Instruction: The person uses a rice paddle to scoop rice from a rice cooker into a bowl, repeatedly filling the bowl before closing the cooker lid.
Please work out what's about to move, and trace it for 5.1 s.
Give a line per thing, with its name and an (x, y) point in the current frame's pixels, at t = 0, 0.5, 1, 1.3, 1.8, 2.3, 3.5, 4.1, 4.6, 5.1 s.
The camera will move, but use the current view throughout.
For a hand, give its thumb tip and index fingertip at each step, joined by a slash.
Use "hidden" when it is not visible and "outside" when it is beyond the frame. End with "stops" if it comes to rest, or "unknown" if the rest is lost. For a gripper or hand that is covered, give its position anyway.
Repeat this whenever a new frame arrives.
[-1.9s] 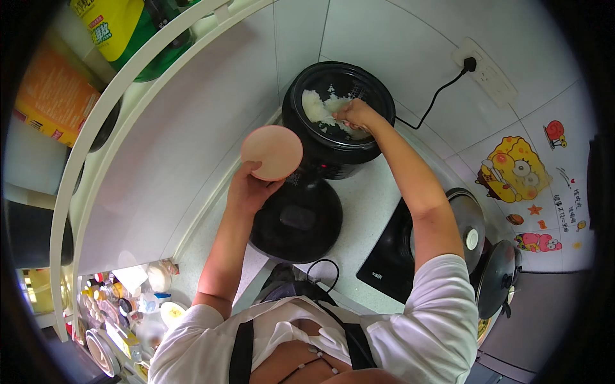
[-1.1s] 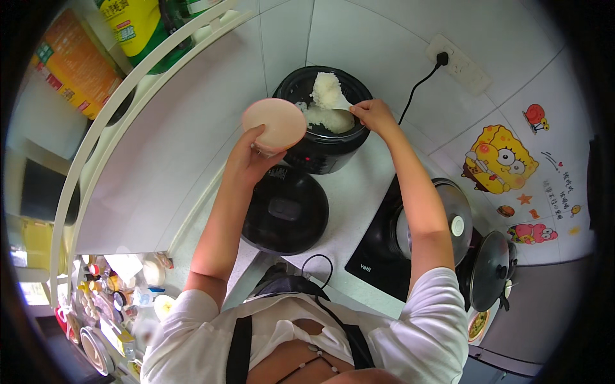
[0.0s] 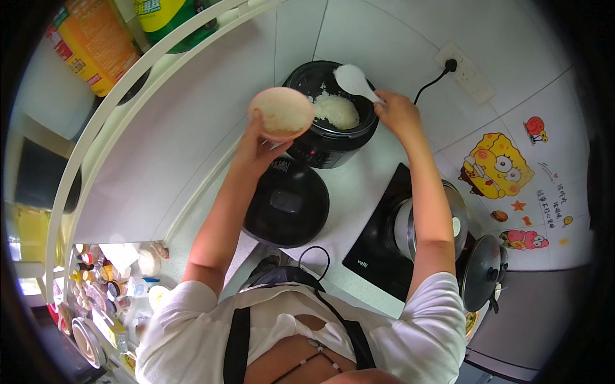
pink bowl: (281, 114) (254, 133) (262, 135) (262, 135) (262, 136) (262, 136) (266, 140) (264, 141) (264, 139) (266, 134)
white rice paddle: (357, 84) (333, 79) (325, 93) (342, 86) (320, 85) (315, 100) (320, 99) (330, 123) (347, 124) (315, 108)
left hand: (255, 111)/(267, 113) (228, 131)/(244, 131) (235, 133)/(252, 131) (235, 133)/(252, 132) unknown
right hand: (374, 102)/(375, 94) (353, 86)/(351, 87) (351, 94)/(351, 98) (360, 98)/(359, 97) (345, 97)/(343, 95) (331, 102)/(331, 103) (346, 102)/(344, 103) (339, 122)/(343, 124) (357, 121)/(356, 119) (322, 116)/(328, 117)

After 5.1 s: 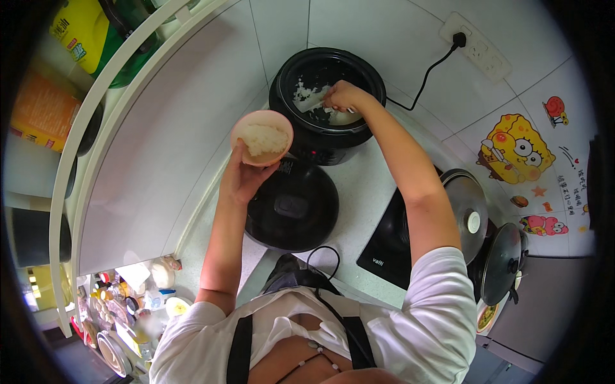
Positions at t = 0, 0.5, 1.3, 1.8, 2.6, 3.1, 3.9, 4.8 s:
white rice paddle: (314, 101) (333, 84) (305, 80) (313, 79) (338, 93) (326, 84) (348, 102) (323, 110)
right hand: (324, 109)/(330, 108) (360, 80)/(359, 81) (325, 77)/(325, 77) (333, 76)/(334, 79) (356, 92)/(358, 94) (347, 81)/(348, 81) (363, 96)/(360, 93) (331, 112)/(330, 108)

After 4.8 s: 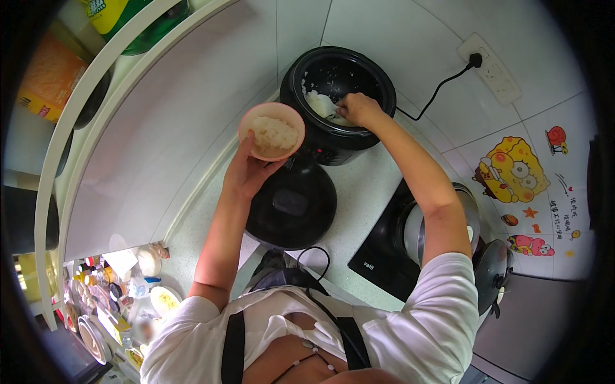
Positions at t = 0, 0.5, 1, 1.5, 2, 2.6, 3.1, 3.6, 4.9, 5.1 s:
pink bowl: (272, 132) (275, 126) (291, 119) (287, 116) (274, 122) (271, 124) (271, 124) (272, 126) (284, 123) (293, 124)
white rice paddle: (332, 108) (331, 94) (359, 79) (319, 93) (329, 67) (329, 67) (335, 84) (339, 99) (359, 83) (359, 77)
left hand: (251, 131)/(264, 127) (250, 124)/(264, 123) (267, 110)/(275, 113) (258, 111)/(269, 115) (246, 119)/(262, 119) (243, 120)/(259, 120) (245, 121)/(261, 121) (246, 123)/(262, 122) (259, 117)/(270, 118) (265, 116)/(278, 119)
right hand: (339, 112)/(338, 108) (348, 101)/(344, 100) (380, 94)/(376, 85) (355, 118)/(352, 98) (360, 74)/(349, 70) (357, 70)/(349, 69) (362, 86)/(357, 86) (360, 101)/(362, 100) (383, 91)/(377, 99) (387, 89)/(379, 92)

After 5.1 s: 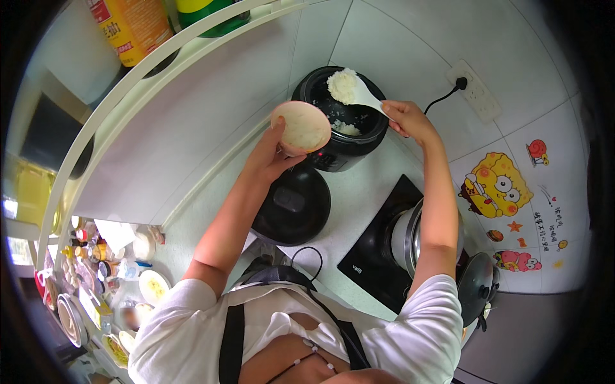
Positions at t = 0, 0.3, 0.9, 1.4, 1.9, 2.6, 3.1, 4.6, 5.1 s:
pink bowl: (301, 128) (304, 127) (303, 131) (290, 136) (288, 137) (286, 136) (287, 138) (307, 129) (305, 125)
white rice paddle: (360, 94) (325, 106) (319, 124) (365, 105) (364, 132) (347, 126) (327, 118) (342, 119) (332, 104)
left hand: (279, 117)/(287, 123) (282, 119)/(288, 121) (281, 123)/(291, 124) (272, 132)/(280, 132) (269, 132)/(278, 133) (265, 129)/(276, 130) (265, 131)/(276, 135) (280, 121)/(298, 125) (281, 115)/(291, 119)
right hand: (382, 105)/(376, 108) (357, 138)/(356, 122) (355, 151)/(349, 137) (388, 115)/(386, 107) (377, 124)/(384, 121) (358, 123)/(365, 124) (335, 124)/(332, 119) (372, 148)/(368, 126) (367, 133)/(361, 114)

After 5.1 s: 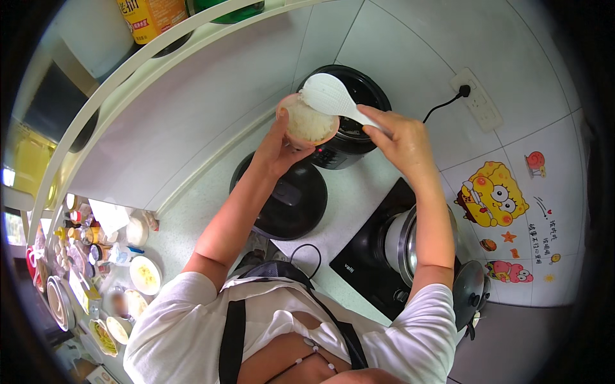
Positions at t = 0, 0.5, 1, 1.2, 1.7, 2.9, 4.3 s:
pink bowl: (307, 120) (311, 123) (289, 129) (285, 131) hidden (296, 123) (290, 128)
white rice paddle: (336, 100) (346, 102) (367, 127) (356, 132) (339, 124) (354, 110) (333, 119)
left hand: (285, 108)/(294, 113) (292, 116)/(297, 119) (266, 119)/(278, 123) (263, 120)/(274, 123) unknown
right hand: (369, 130)/(364, 111) (373, 124)/(371, 105) (383, 126)/(381, 122) (369, 128)/(372, 128) (354, 128)/(350, 123) (379, 121)/(378, 118) (342, 126)/(343, 123)

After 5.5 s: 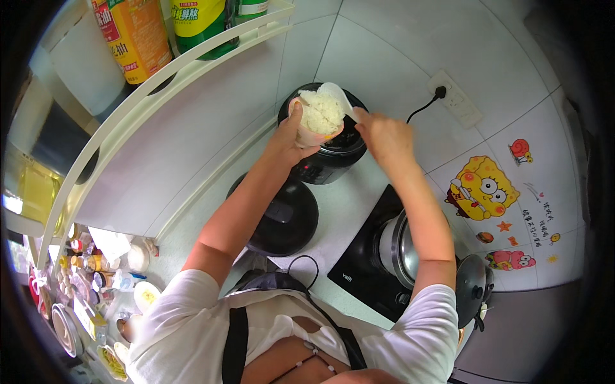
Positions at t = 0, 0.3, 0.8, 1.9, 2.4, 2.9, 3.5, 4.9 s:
pink bowl: (316, 119) (317, 117) (311, 112) (306, 117) (303, 116) (278, 130) (265, 139) (304, 130)
white rice paddle: (339, 101) (351, 105) (339, 111) (343, 99) (333, 98) (343, 110) (324, 131) (316, 124)
left hand: (300, 102)/(303, 111) (296, 106)/(302, 113) (291, 104)/(298, 105) (284, 113)/(293, 114) (285, 111)/(289, 110) (255, 125)/(266, 127) (243, 134)/(253, 137) (283, 117)/(290, 121)
right hand: (364, 128)/(363, 114) (369, 136)/(370, 119) (359, 142)/(359, 124) (362, 130)/(364, 111) (351, 130)/(352, 113) (362, 122)/(363, 117) (336, 135)/(339, 133) (353, 159)/(338, 142)

